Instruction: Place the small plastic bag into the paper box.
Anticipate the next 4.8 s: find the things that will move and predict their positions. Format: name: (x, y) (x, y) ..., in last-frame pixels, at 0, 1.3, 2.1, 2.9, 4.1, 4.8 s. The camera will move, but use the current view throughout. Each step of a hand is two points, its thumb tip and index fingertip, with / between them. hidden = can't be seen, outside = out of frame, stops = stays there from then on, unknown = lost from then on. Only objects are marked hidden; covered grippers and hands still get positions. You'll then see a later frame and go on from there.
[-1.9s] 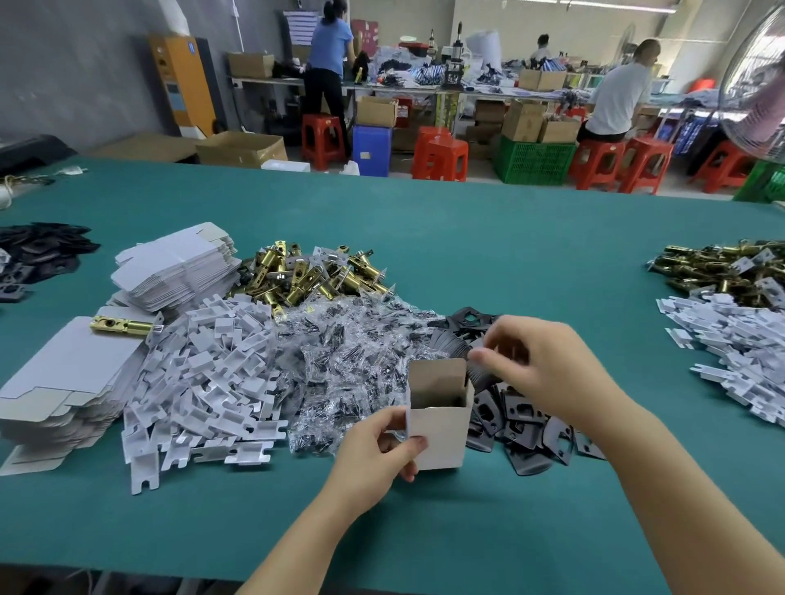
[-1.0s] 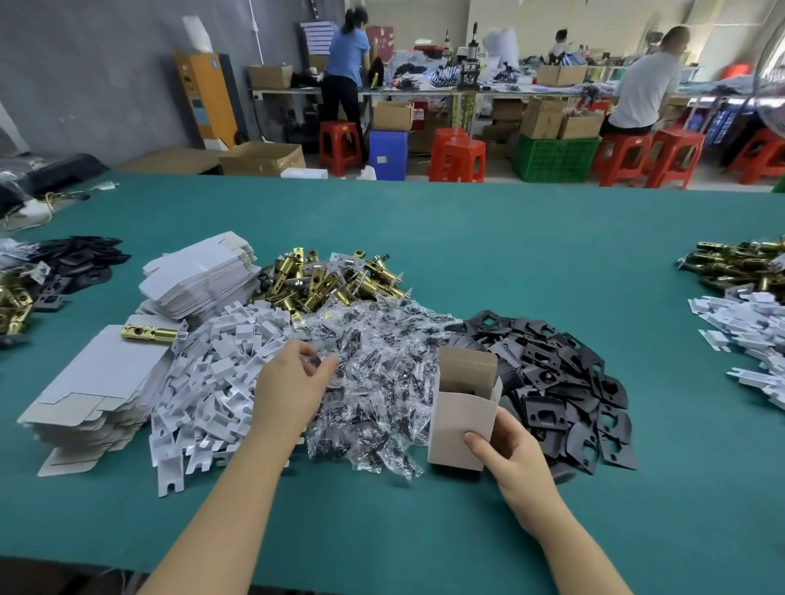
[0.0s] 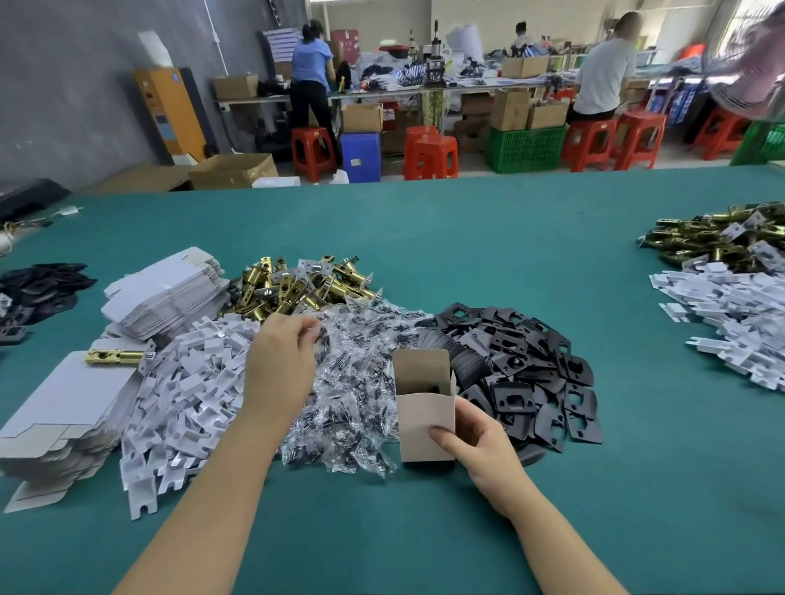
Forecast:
small clear plastic bag: (319, 329) (428, 384) (444, 377) (442, 390) (422, 390) (426, 390)
left hand: (309, 328)/(312, 321) (424, 357)/(432, 361) (437, 372)/(435, 373) (433, 375)/(440, 378) (399, 375)/(398, 380) (408, 395)/(426, 379)

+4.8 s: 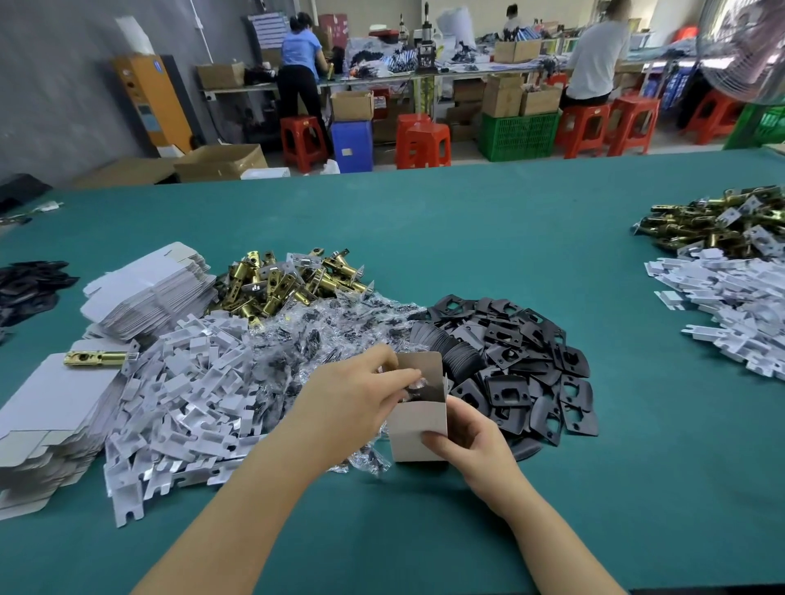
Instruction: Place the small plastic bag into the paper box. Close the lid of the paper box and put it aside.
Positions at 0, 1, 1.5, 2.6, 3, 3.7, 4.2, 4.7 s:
small clear plastic bag: (418, 388) (416, 398) (415, 403) hidden hidden hidden hidden hidden
left hand: (400, 393)/(418, 376) (412, 402)/(430, 397) (387, 386)/(394, 367) (410, 372)/(425, 375) (417, 411)/(427, 372) (417, 399)/(430, 375) stops
right hand: (424, 435)/(420, 397) (426, 435)/(433, 390) (450, 417)/(434, 398) (423, 410)/(435, 386) (422, 412)/(430, 383) (440, 398)/(431, 386) stops

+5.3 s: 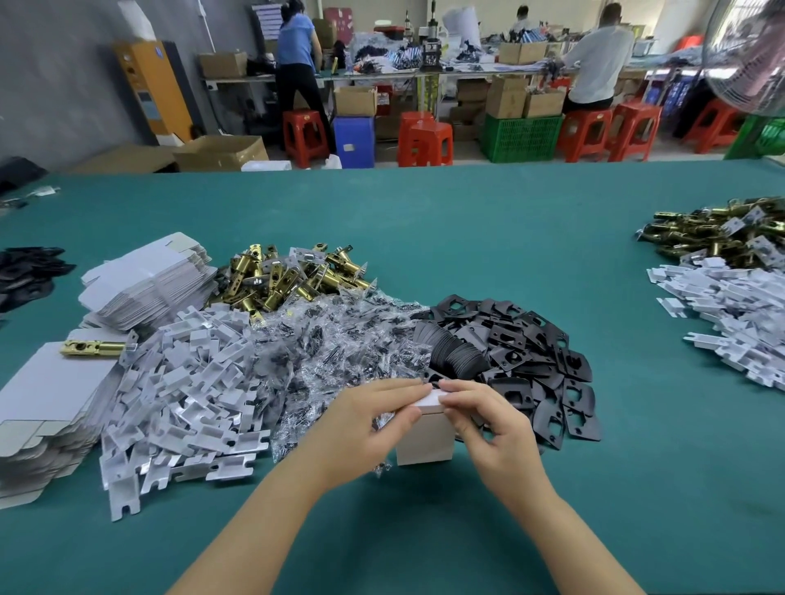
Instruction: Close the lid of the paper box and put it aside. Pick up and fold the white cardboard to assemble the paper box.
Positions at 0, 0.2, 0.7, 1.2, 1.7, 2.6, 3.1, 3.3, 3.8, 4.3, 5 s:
white paper box: (426, 429) (425, 430) (429, 427) (415, 347) (413, 275) (416, 269) stops
white paper box: (50, 391) (50, 391) (50, 391) (50, 391) (50, 391) (50, 391) (50, 391) (50, 391) (50, 391) (22, 403) (9, 391)
left hand: (415, 408)/(434, 380) (414, 413)/(434, 384) (426, 418)/(438, 385) (395, 314)/(396, 298) (360, 328)/(349, 308) (362, 326)/(354, 305) (324, 302)/(334, 302) (162, 317)/(170, 332) (94, 379)/(110, 370) (98, 369)/(113, 360) (91, 368)/(98, 356)
right hand: (449, 406)/(438, 397) (450, 408)/(440, 401) (444, 412)/(441, 400) (402, 385)/(436, 330) (424, 291)/(424, 251) (380, 271)/(385, 253) (386, 387)/(392, 362) stops

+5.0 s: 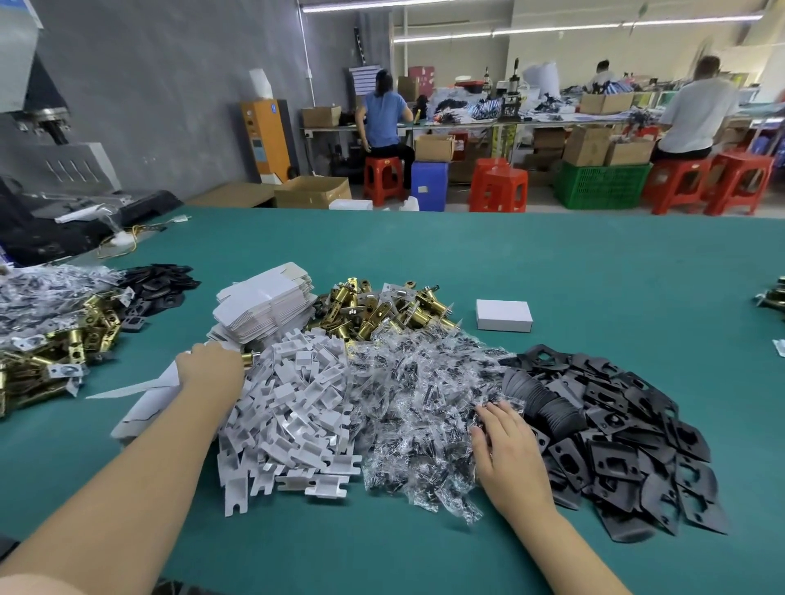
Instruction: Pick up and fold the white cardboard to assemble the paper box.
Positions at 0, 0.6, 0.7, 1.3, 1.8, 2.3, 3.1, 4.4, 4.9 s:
white paper box: (153, 384) (174, 347) (309, 323) (479, 397) (484, 409) (488, 421) (488, 420) (469, 399) (471, 403)
left hand: (219, 373)/(223, 364) (245, 320)/(265, 326) (303, 304)/(316, 306) (474, 370)/(444, 301) (466, 375)/(470, 339) (466, 364)/(453, 376) (484, 384)/(466, 400) (463, 373)/(465, 364) (450, 365)/(465, 377)
right hand: (475, 431)/(481, 409) (474, 428)/(479, 406) (480, 421)/(481, 406) (476, 395)/(453, 390) (513, 360)/(456, 376) (493, 381)/(451, 395) (468, 389)/(448, 395) (481, 386)/(469, 379) (488, 388)/(474, 385)

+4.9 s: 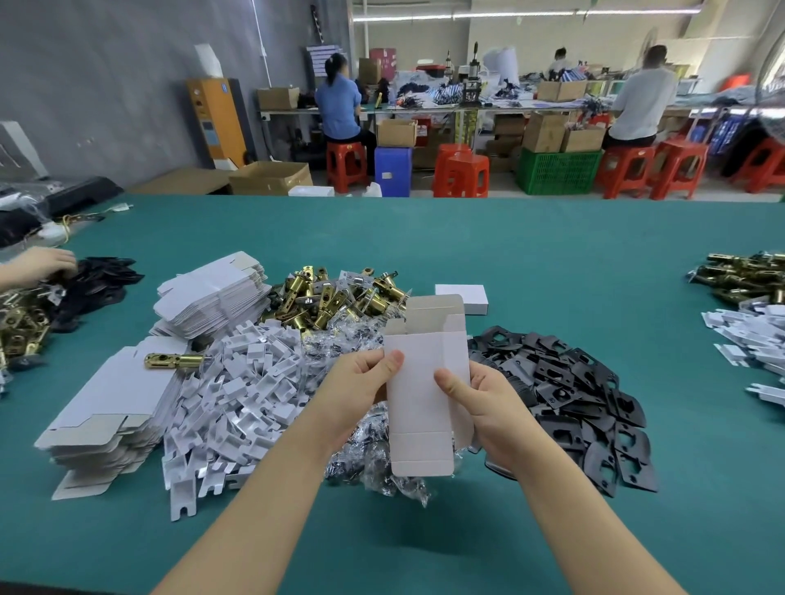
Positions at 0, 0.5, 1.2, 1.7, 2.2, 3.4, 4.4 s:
white paper box: (426, 386) (424, 391) (427, 402) (425, 416) (424, 426) (443, 432) (451, 438)
left hand: (399, 351)/(416, 361) (410, 356)/(409, 344) (403, 356)/(384, 323) (404, 364)/(410, 358) (391, 354)/(409, 356) (407, 362)/(425, 374) (438, 389)/(438, 354)
right hand: (437, 371)/(425, 369) (436, 382)/(429, 349) (439, 378)/(438, 346) (436, 385)/(433, 350) (438, 383)/(428, 357) (437, 371)/(419, 372) (442, 370)/(427, 364)

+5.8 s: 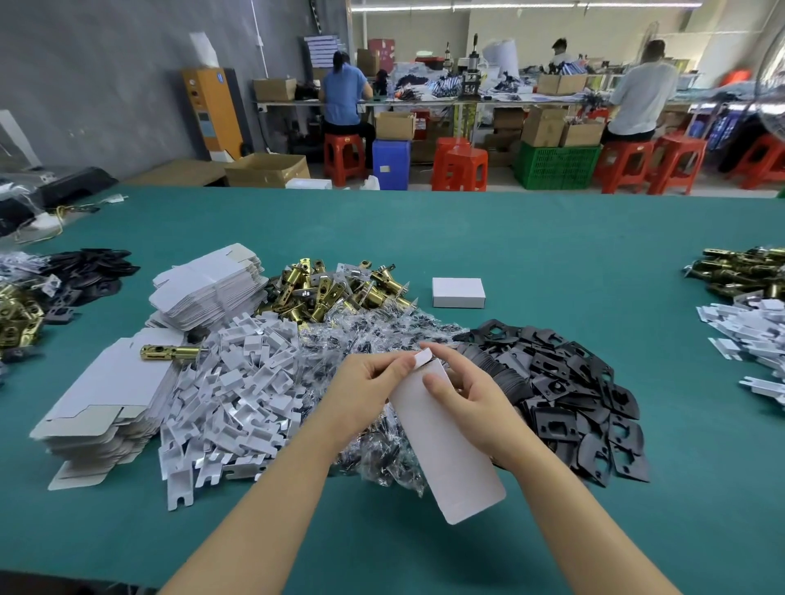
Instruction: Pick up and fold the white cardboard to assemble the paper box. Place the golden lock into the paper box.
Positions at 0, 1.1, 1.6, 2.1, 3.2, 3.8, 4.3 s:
white paper box: (444, 432) (448, 438) (450, 435) (451, 441) (418, 355) (435, 367) (448, 363)
left hand: (413, 354)/(428, 354) (412, 359)/(431, 353) (401, 361)/(427, 355) (411, 374)/(434, 361) (415, 387)/(416, 364) (360, 342)/(367, 336) (325, 303)/(324, 284)
right hand: (425, 372)/(418, 341) (424, 376)/(422, 349) (430, 371)/(430, 347) (430, 373)/(429, 363) (434, 410)/(433, 364) (434, 408)/(442, 389) (441, 405)/(451, 397)

